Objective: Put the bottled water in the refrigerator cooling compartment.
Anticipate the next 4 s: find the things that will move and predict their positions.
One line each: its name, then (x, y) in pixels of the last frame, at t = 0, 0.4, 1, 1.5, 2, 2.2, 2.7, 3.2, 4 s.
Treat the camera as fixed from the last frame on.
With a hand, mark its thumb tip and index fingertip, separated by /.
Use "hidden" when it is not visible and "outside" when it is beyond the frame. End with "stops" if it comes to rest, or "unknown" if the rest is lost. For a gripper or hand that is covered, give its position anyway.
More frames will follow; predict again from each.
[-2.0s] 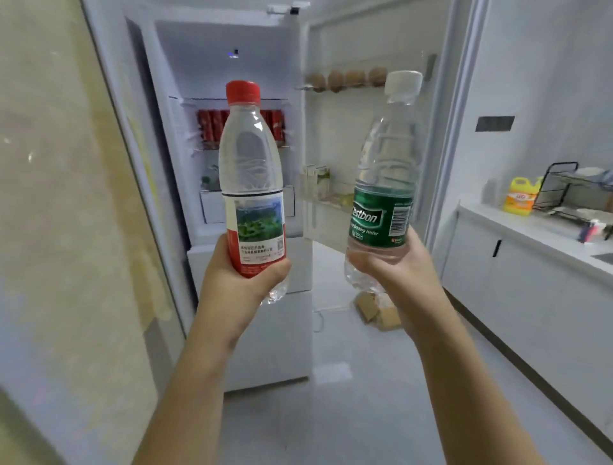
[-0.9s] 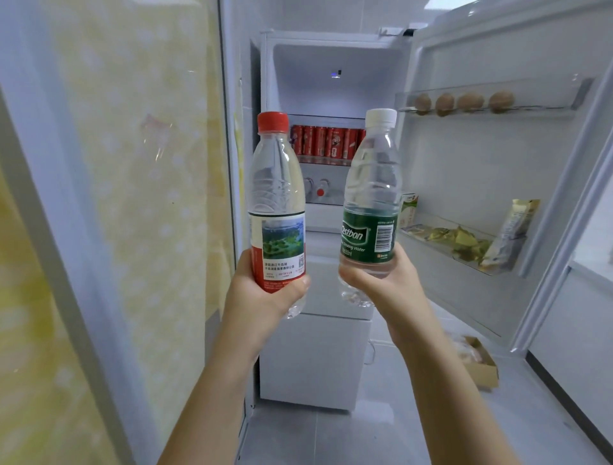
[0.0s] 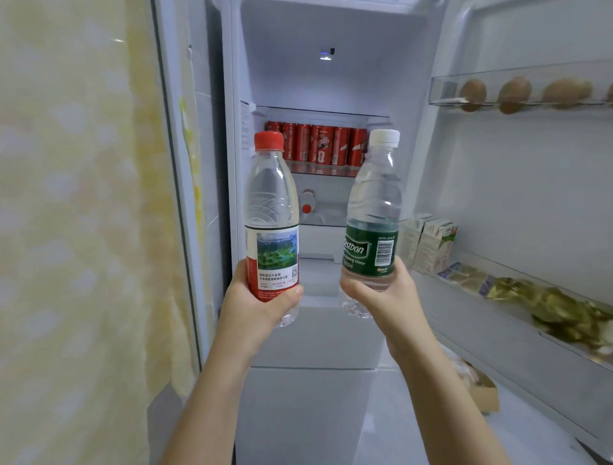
red-capped water bottle: (272, 228) (259, 221) (288, 201) (291, 221) (295, 236) (294, 239) (294, 226) (294, 233) (293, 234)
white-capped water bottle with green label: (372, 224) (337, 213) (338, 199) (328, 220) (324, 231) (323, 235) (320, 231) (324, 228) (328, 197)
left hand: (303, 291)/(276, 269) (282, 266)/(262, 253) (302, 235)/(289, 220) (305, 245)/(294, 234) (304, 256)/(293, 244) (303, 257)/(292, 244) (293, 211)/(280, 205) (302, 210)/(302, 206) (301, 209)/(301, 207)
right hand: (341, 282)/(359, 254) (312, 261)/(327, 241) (321, 231)/(334, 216) (317, 242)/(328, 232) (312, 252)/(322, 240) (311, 255)/(321, 242) (326, 218)/(337, 210) (326, 210)/(330, 211) (337, 195)/(341, 198)

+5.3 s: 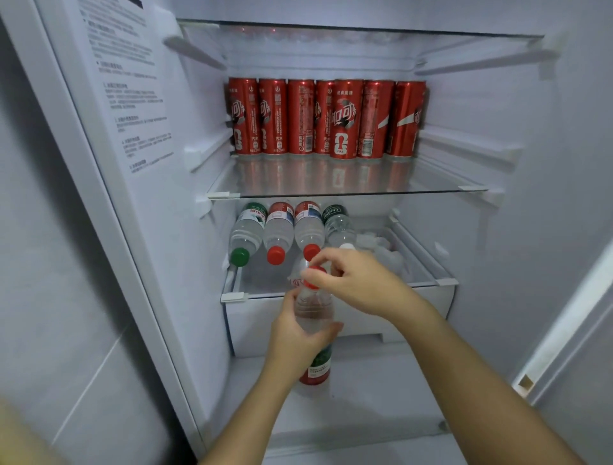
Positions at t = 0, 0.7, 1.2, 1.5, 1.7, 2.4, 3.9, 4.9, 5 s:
red-capped water bottle: (314, 326) (408, 284) (435, 263) (400, 256) (381, 235) (368, 221) (387, 234) hidden hidden
left hand: (342, 324)/(315, 293) (408, 321)/(407, 268) (433, 282)/(438, 245) (392, 266)/(392, 224) (367, 258)/(355, 215) (362, 258)/(352, 213) outside/(480, 463) unknown
right hand: (301, 270)/(309, 271) (433, 238)/(459, 264) (460, 259)/(463, 252) (414, 269)/(411, 258) (387, 251)/(396, 235) (369, 234)/(375, 228) outside unknown

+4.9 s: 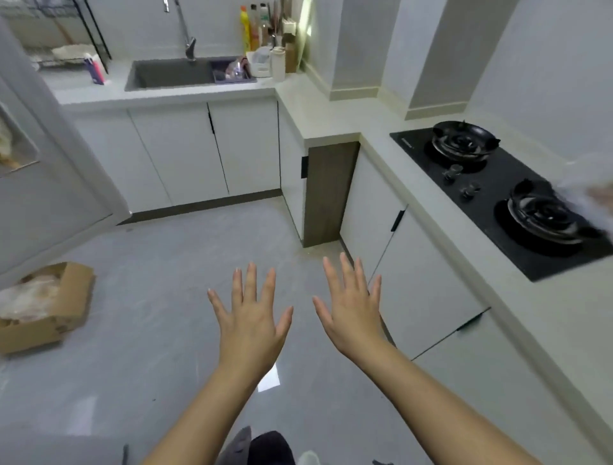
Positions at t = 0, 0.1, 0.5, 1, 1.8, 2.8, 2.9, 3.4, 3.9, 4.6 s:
left hand: (290, 307)/(269, 277) (315, 298)/(297, 265) (424, 272)/(410, 246) (533, 249)/(529, 228) outside outside outside outside outside outside
right hand: (315, 291)/(329, 252) (342, 288)/(360, 252) (452, 276)/(480, 251) (575, 269)/outside outside outside outside outside outside outside

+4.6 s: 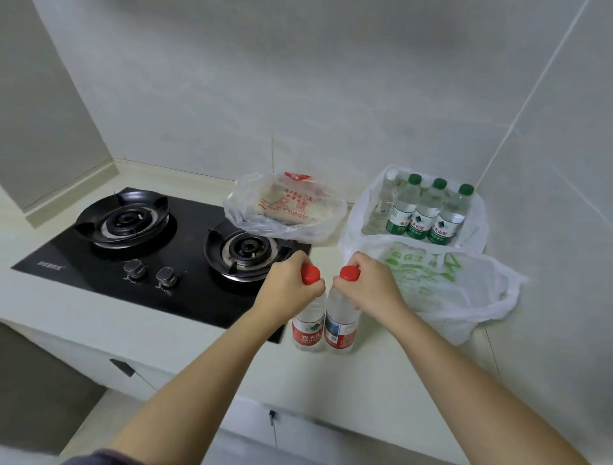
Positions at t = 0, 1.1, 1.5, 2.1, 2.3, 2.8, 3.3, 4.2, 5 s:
red-capped water bottle: (309, 312) (312, 313) (312, 314) (310, 305) (296, 272) (253, 177) (152, 169) hidden hidden
red-capped water bottle: (343, 313) (347, 319) (349, 323) (353, 319) (358, 282) (343, 167) (286, 144) outside hidden
left hand: (321, 282)/(311, 275) (319, 336)/(294, 302) (325, 338)/(316, 307) (320, 340)/(310, 314) (314, 314)/(304, 288) (287, 254)/(259, 211) (234, 240)/(183, 205) unknown
right hand: (335, 280)/(350, 278) (343, 346)/(356, 322) (325, 341)/(337, 330) (324, 346)/(336, 333) (323, 320)/(334, 302) (304, 249)/(323, 213) (260, 223)/(275, 181) outside unknown

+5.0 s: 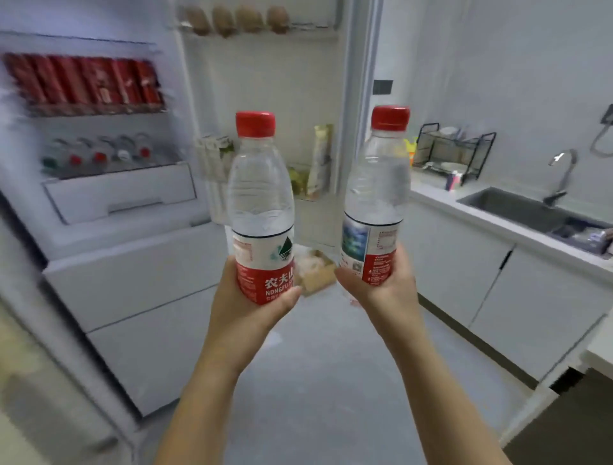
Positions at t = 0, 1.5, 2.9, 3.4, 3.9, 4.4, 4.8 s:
red-capped water bottle: (262, 216) (39, 208) (50, 131) (89, 141) (110, 174) (117, 188) (116, 186)
red-capped water bottle: (374, 206) (185, 179) (117, 123) (129, 129) (142, 164) (148, 181) (146, 179)
left hand: (299, 292)/(266, 253) (142, 272)/(71, 251) (89, 169)/(60, 155) (115, 171)/(93, 157) (130, 192)/(112, 183) (135, 204)/(119, 197) (132, 202)/(114, 193)
right hand: (333, 275)/(357, 243) (171, 258)/(195, 209) (109, 161)/(121, 146) (120, 160)/(132, 145) (136, 189)/(143, 176) (141, 204)/(148, 190) (141, 200)/(149, 185)

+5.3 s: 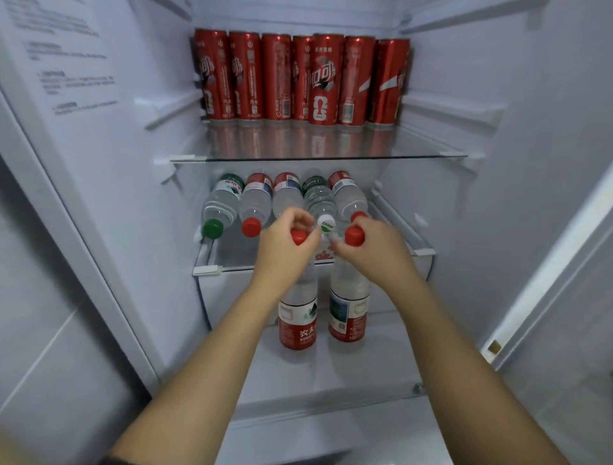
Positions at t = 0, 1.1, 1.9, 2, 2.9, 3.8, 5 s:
red-capped water bottle: (299, 295) (297, 301) (297, 300) (297, 300) (299, 295) (375, 218) (367, 171)
red-capped water bottle: (350, 290) (411, 211) (374, 192) (374, 191) (370, 185) (370, 185) hidden
left hand: (320, 230)/(315, 224) (311, 230)/(306, 239) (313, 229)/(308, 240) (313, 231)/(306, 241) (321, 313)/(298, 285) (362, 232)/(369, 185) (344, 236)/(338, 184)
right hand: (326, 240)/(345, 240) (439, 191)/(451, 199) (379, 204)/(388, 192) (375, 203)/(385, 194) (280, 247)/(296, 238) (417, 214)/(398, 217) (376, 185)/(380, 171)

